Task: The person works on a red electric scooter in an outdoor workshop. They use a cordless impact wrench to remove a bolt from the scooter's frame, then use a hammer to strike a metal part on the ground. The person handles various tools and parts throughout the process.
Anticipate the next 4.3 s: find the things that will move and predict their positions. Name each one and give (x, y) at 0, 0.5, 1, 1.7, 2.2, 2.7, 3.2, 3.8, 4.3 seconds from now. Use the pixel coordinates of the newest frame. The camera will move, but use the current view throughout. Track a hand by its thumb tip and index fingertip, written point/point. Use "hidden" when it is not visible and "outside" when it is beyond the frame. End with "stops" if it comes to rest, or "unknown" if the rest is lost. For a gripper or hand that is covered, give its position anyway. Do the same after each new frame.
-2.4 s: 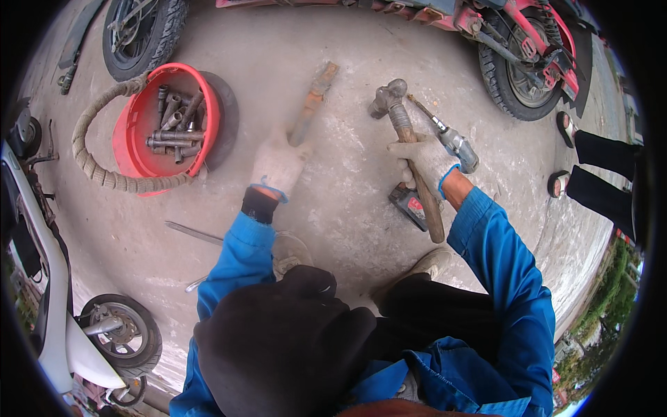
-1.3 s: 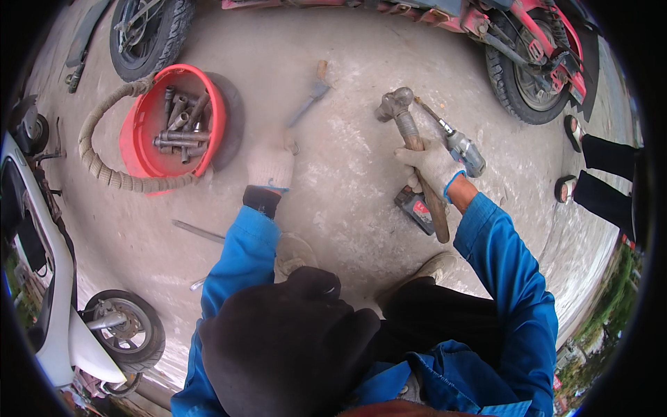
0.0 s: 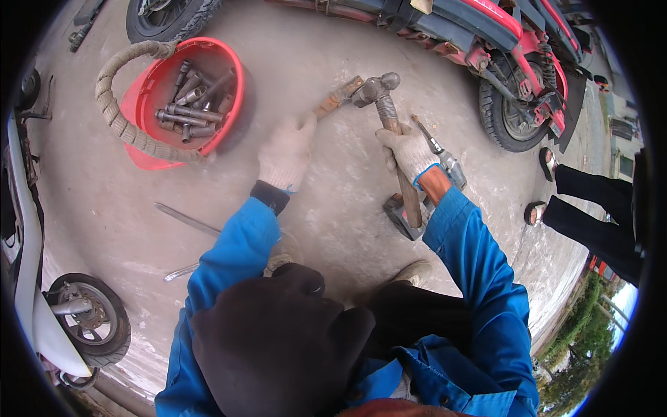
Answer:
ball-peen hammer with wooden handle: (394, 136) (397, 140) (401, 147) (414, 163) (382, 151) (406, 136) (408, 125) (403, 150) (372, 144)
rusty metal kickstand with bracket: (318, 113) (324, 119) (326, 120) (328, 137) (332, 137) (330, 123) (330, 118) (337, 117) (319, 126)
left hand: (304, 140)/(309, 118) (305, 151)/(317, 125) (306, 155)/(318, 126) (302, 162)/(313, 140) (305, 163)/(315, 143) (311, 152)/(313, 138) (316, 145)/(314, 134) (314, 139)/(312, 134) (306, 147)/(298, 143)
right hand: (378, 132)/(383, 139) (381, 139)/(385, 143) (387, 136)/(389, 144) (403, 166)/(408, 165) (378, 163)/(389, 157) (395, 145)/(395, 139) (403, 139)/(403, 127) (394, 153)/(396, 152) (364, 151)/(371, 142)

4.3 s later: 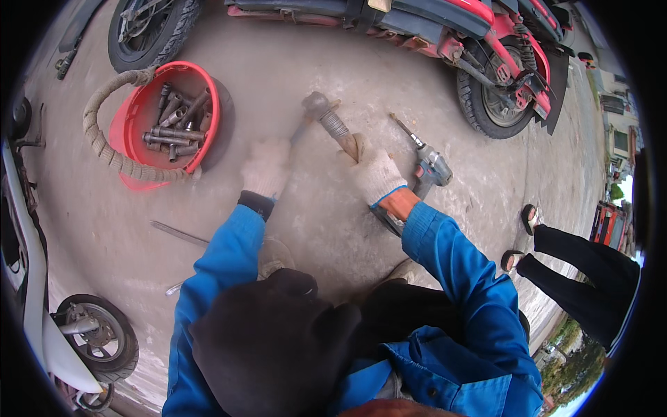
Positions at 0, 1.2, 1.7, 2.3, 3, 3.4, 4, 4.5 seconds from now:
ball-peen hammer with wooden handle: (349, 146) (421, 67) (324, 134) (331, 134) (365, 145) (365, 143) (361, 143) (370, 104)
rusty metal kickstand with bracket: (298, 133) (292, 125) (278, 128) (283, 128) (278, 128) (280, 129) (281, 137) (285, 138)
left hand: (288, 155)/(280, 152) (278, 150)/(275, 147) (271, 149)/(265, 146) (275, 150)/(269, 145) (271, 150)/(271, 159) (275, 152)/(282, 167) (275, 159)/(266, 158) (275, 165)/(269, 161)
right hand: (341, 153)/(348, 144) (370, 99)/(389, 83) (322, 139)/(330, 132) (327, 137)/(335, 125) (353, 145)/(355, 151) (352, 143)/(356, 149) (351, 147)/(358, 148) (336, 144)/(347, 108)

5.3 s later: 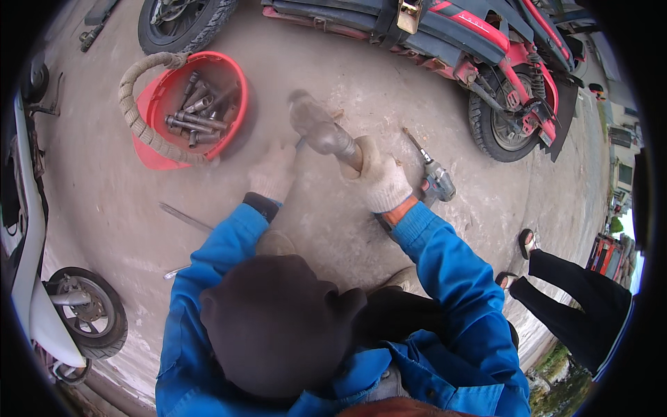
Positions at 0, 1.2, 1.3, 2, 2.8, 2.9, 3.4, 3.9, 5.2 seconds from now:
ball-peen hammer with wooden handle: (349, 154) (350, 193) (350, 193) (350, 193) (350, 193) (350, 193) (351, 184) (327, 143) (356, 189)
rusty metal kickstand with bracket: (300, 144) (332, 184) (331, 185) (323, 184) (325, 178) (312, 163) (293, 146) (294, 147) (300, 168)
left hand: (291, 163)/(288, 158) (331, 204)/(332, 214) (328, 203)/(330, 214) (300, 178)/(323, 220) (307, 199)/(312, 188) (293, 188)/(296, 170) (287, 174)/(280, 161) (286, 173)/(282, 155) (287, 179)/(286, 175)
right hand: (350, 161)/(359, 148) (359, 110)/(345, 118) (358, 111)/(344, 121) (364, 122)/(352, 131) (363, 128)/(354, 130) (359, 145)/(362, 144) (346, 182)/(363, 170) (334, 151)/(348, 128) (352, 158)/(357, 131)

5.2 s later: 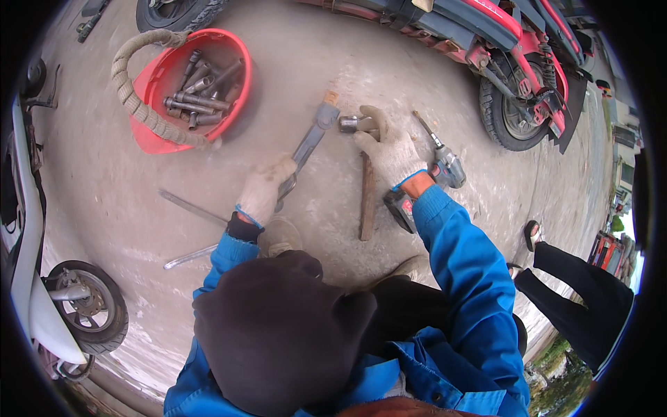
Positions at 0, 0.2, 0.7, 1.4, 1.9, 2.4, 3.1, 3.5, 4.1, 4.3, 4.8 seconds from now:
ball-peen hammer with wooden handle: (369, 172) (395, 180) stops
rusty metal kickstand with bracket: (303, 152) (314, 159) (333, 157) (334, 161) (328, 165) (329, 154) (333, 158) (327, 142) (341, 128) (341, 118) (340, 114)
left hand: (290, 163)/(289, 160) (295, 172)/(297, 166) (308, 178)/(312, 173) (322, 182)/(322, 163) (312, 173)/(310, 155) (309, 170)/(305, 151) (321, 176)/(325, 161) (321, 159)/(328, 159) (351, 142)/(349, 135) (344, 129)/(340, 115) (334, 126)/(336, 102)
right hand: (358, 141)/(364, 113) (350, 145)/(353, 97) (369, 135)/(364, 84) (372, 114)/(338, 91) (374, 111)/(342, 96) (374, 108)/(354, 93) (340, 136)/(339, 112) (326, 148)/(337, 102) (348, 122)/(372, 92) (351, 121)/(379, 92) (350, 115)/(376, 96)

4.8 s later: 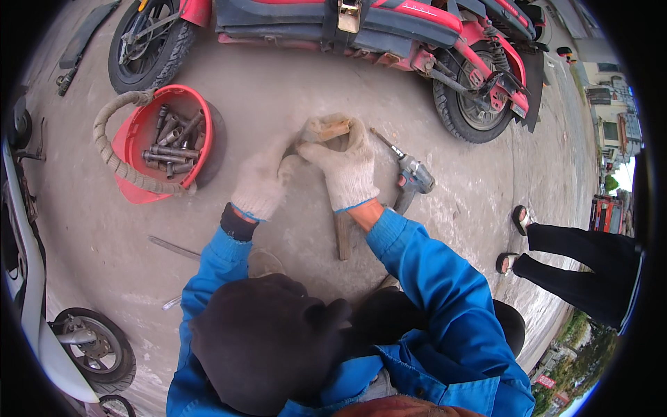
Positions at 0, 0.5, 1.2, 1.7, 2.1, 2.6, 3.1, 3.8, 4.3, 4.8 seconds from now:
ball-peen hammer with wooden handle: (342, 217) (342, 217) (336, 191) (338, 193) (327, 175) (333, 149) (326, 145) (330, 167) stops
rusty metal kickstand with bracket: (295, 146) (298, 144) (276, 150) (251, 163) (260, 166) (257, 169) (257, 171) (262, 175) (263, 177) (267, 172)
left hand: (293, 158)/(292, 136) (291, 159)/(292, 134) (273, 163)/(268, 145) (252, 176)/(244, 161) (259, 182)/(248, 165) (261, 183)/(247, 168) (262, 184)/(248, 171) (252, 190)/(250, 178) (251, 197)/(256, 169) (248, 191)/(257, 166)
right hand: (302, 146)/(324, 123) (303, 145)/(324, 127) (318, 164)/(336, 141) (324, 190)/(328, 184) (315, 181)/(321, 175) (317, 159)/(326, 140) (313, 156)/(327, 143) (321, 177)/(333, 168) stops

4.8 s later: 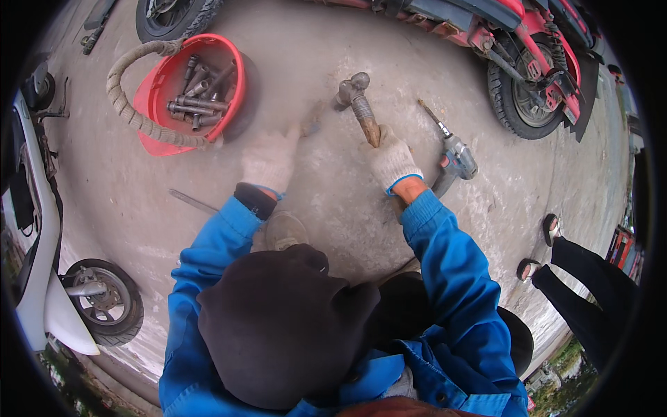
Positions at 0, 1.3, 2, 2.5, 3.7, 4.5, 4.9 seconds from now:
ball-peen hammer with wooden handle: (373, 136) (370, 134) (365, 126) (347, 127) (344, 136) (376, 146) (376, 146)
rusty metal kickstand with bracket: (302, 131) (311, 147) (284, 126) (284, 123) (277, 130) (265, 149) (272, 142)
left hand: (280, 149)/(292, 124) (295, 168)/(294, 157) (266, 151)/(263, 146) (260, 150)/(266, 134) (228, 136)/(241, 128) (235, 162)/(232, 158) (272, 161)/(258, 145)
right hand: (364, 145)/(376, 133) (364, 145)/(371, 137) (352, 140)/(365, 122) (343, 139)/(348, 131) (341, 146)/(349, 133) (419, 166)/(427, 148) (444, 189)/(447, 175)

